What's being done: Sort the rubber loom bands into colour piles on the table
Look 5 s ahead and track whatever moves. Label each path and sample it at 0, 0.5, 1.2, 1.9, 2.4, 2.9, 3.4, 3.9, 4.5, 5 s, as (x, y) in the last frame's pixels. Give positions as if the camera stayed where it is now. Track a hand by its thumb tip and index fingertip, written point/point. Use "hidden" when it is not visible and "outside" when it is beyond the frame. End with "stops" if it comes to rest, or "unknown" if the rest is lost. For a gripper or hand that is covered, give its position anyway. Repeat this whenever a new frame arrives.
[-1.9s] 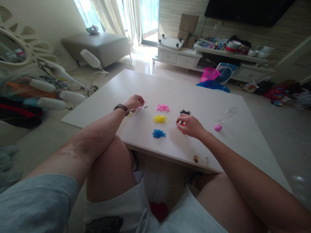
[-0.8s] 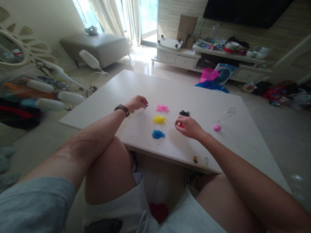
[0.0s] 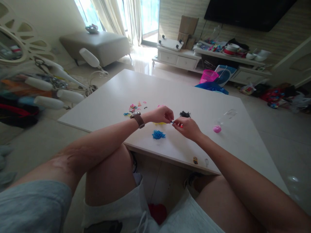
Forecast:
blue loom band: (173, 122) (174, 121) (174, 121) (173, 120) (174, 121) (165, 136) hidden hidden hidden hidden
black loom band: hidden hidden hidden (168, 116) (171, 121) (165, 119) (170, 121) (174, 119) (190, 116) hidden
left hand: (169, 123)/(172, 122) (167, 121)/(171, 120) (173, 124)/(172, 123) (167, 118)/(166, 118) (170, 123)/(170, 122) (165, 120)/(165, 118) (169, 122)/(168, 120) (171, 123)/(170, 119) (143, 94)/(142, 95) (139, 106)/(137, 104)
right hand: (174, 125)/(174, 126) (178, 123)/(177, 127) (178, 123)/(178, 126) (179, 123)/(179, 127) (178, 124)/(178, 128) (168, 138)/(168, 140) (173, 124)/(173, 124) (177, 122)/(176, 123) (191, 115)/(191, 118) (190, 116)/(191, 118)

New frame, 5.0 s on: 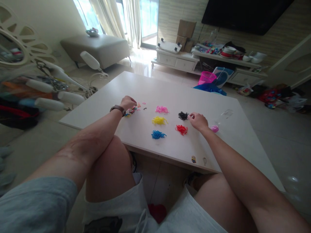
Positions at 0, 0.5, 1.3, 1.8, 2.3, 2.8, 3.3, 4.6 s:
left hand: (138, 107)/(136, 105) (136, 111)/(136, 108) (136, 108)/(137, 106) (139, 110)/(140, 107) (138, 109)/(139, 106) (137, 106)/(138, 103) (140, 108)/(140, 105) (147, 110)/(148, 108)

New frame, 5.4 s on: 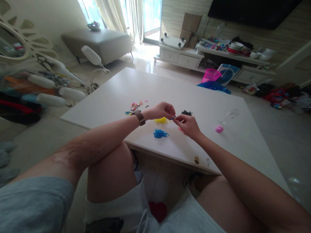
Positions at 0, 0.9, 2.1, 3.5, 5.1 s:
yellow loom band: (174, 118) (174, 119) (162, 115) hidden hidden
left hand: (176, 119)/(174, 115) (173, 120)/(174, 116) (162, 116)/(163, 113) (164, 131)/(168, 128) (139, 103)/(138, 100)

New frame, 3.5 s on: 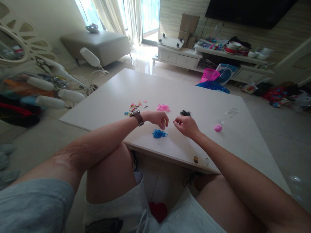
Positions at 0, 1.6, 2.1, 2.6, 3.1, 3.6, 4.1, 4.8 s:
left hand: (163, 131)/(167, 128) (138, 104)/(137, 101) (138, 107)/(138, 105) (142, 103)/(139, 102) (145, 101)/(142, 100) (145, 102)/(142, 100) (143, 106)/(144, 104) (144, 107)/(144, 104)

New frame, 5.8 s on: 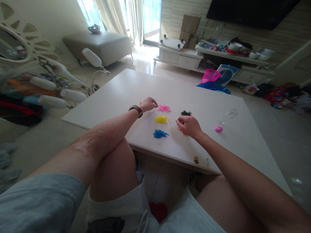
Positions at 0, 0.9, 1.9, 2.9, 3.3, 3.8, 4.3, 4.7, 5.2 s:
black loom band: hidden (176, 119) (175, 120) (175, 120) (174, 122) (190, 116) hidden hidden hidden
right hand: (177, 121)/(178, 125) (178, 119)/(176, 118) (178, 119)/(177, 121) (180, 121)/(178, 119) (177, 122)/(174, 124) (191, 117)/(190, 114) (192, 116)/(190, 113) (195, 117)/(192, 117) (201, 121)/(198, 121)

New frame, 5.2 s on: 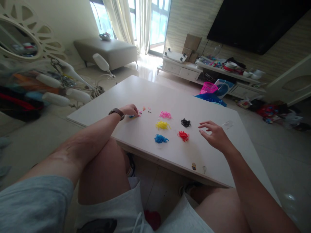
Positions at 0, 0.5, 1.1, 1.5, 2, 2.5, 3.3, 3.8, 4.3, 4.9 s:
red loom band: (139, 115) (140, 114) (140, 114) (144, 110) (179, 126) (178, 128) (178, 129) (178, 130) (179, 129) (187, 133)
left hand: (138, 117)/(137, 116) (140, 116)/(139, 114) (142, 115)/(140, 114) (146, 112)/(144, 112) (174, 127)/(175, 128) (174, 128)/(175, 130) (174, 128)/(175, 131) (175, 129)/(176, 132) (176, 129)/(176, 131) (172, 127)/(174, 130)
right hand: (200, 130)/(197, 129) (204, 132)/(201, 131) (196, 130)/(194, 130) (194, 130)/(192, 130) (184, 130)/(182, 129) (180, 131)/(179, 131) (179, 132)/(178, 133) (178, 132)/(178, 135) (181, 131)/(180, 134) (190, 134)/(187, 134)

